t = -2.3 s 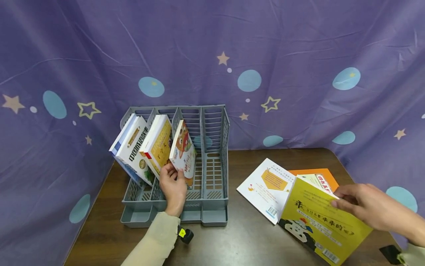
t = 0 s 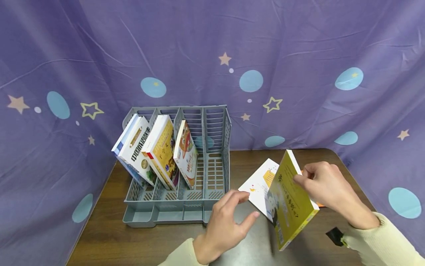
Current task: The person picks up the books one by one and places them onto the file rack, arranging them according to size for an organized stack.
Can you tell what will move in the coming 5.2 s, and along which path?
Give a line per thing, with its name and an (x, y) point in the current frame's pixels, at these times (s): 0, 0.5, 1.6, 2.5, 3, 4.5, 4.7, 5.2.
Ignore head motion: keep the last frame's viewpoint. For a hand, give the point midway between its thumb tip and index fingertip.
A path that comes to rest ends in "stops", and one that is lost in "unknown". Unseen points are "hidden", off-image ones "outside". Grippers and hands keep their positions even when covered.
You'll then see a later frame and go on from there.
yellow book with cartoon cover: (290, 199) (282, 194) (278, 188) (269, 186) (249, 182) (175, 163) (175, 163) (171, 164)
left hand: (250, 205) (278, 218) (267, 206) (251, 202) (229, 200) (162, 181) (162, 180) (158, 184)
right hand: (299, 182) (293, 183) (276, 180) (284, 170) (293, 168) (293, 184) (292, 188) (292, 190)

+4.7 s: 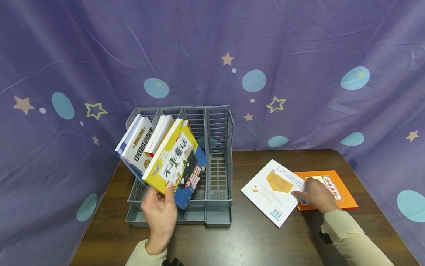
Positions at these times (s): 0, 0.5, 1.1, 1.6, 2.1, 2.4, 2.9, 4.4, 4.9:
yellow book with cartoon cover: (177, 163) (173, 165) (178, 155) (180, 152) (188, 151) (190, 150) (186, 150) (192, 149) (192, 150)
left hand: (164, 180) (160, 184) (166, 172) (170, 165) (179, 167) (181, 165) (177, 165) (186, 159) (187, 162)

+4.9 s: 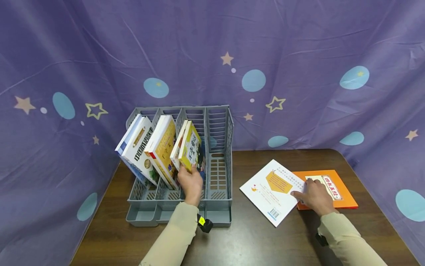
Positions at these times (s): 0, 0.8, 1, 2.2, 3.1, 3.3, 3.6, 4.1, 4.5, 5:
white book with orange illustration: (273, 192) (272, 191) (273, 192) (281, 195) (277, 193) (277, 191) (276, 191) (274, 193) (272, 198) (269, 200)
left hand: (187, 161) (188, 168) (185, 171) (190, 186) (218, 201) (225, 203) (236, 206) (257, 216) (270, 225) (269, 224)
right hand: (296, 190) (296, 191) (295, 194) (311, 193) (301, 188) (299, 187) (296, 187) (292, 190) (290, 196) (283, 200)

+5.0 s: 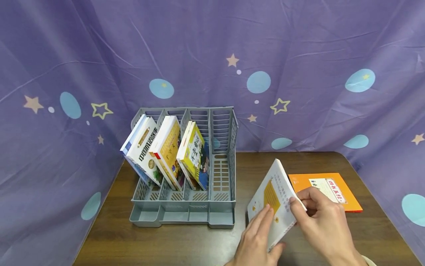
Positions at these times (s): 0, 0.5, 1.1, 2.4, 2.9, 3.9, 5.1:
white book with orange illustration: (274, 202) (280, 201) (277, 196) (202, 174) (174, 170) (186, 156) (198, 145)
left hand: (274, 226) (266, 221) (260, 211) (185, 184) (160, 178) (175, 169) (191, 153)
right hand: (289, 202) (284, 203) (273, 201) (324, 180) (338, 186) (345, 196) (342, 201)

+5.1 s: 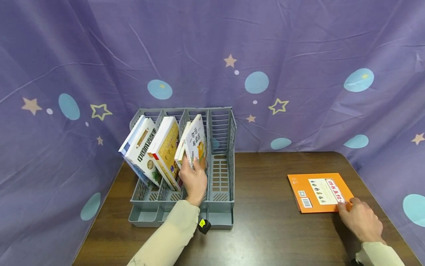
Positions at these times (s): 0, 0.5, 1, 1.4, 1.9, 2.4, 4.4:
white book with orange illustration: (197, 146) (197, 145) (200, 148) (197, 147) (198, 148) (199, 150) (195, 156)
left hand: (189, 154) (192, 155) (196, 159) (194, 160) (195, 160) (195, 162) (191, 179)

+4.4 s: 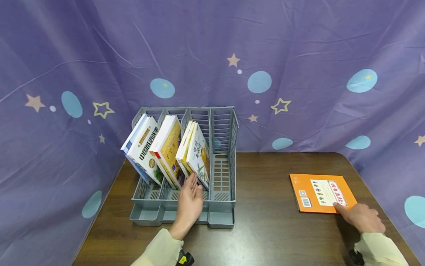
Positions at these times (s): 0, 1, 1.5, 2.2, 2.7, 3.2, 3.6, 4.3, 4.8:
orange book: (323, 194) (324, 193) (324, 193) (323, 192) (326, 191) (327, 190) (327, 187) (322, 180) (314, 177)
left hand: (192, 178) (191, 181) (198, 186) (212, 190) (219, 191) (225, 192) (231, 193) (241, 193) (250, 195)

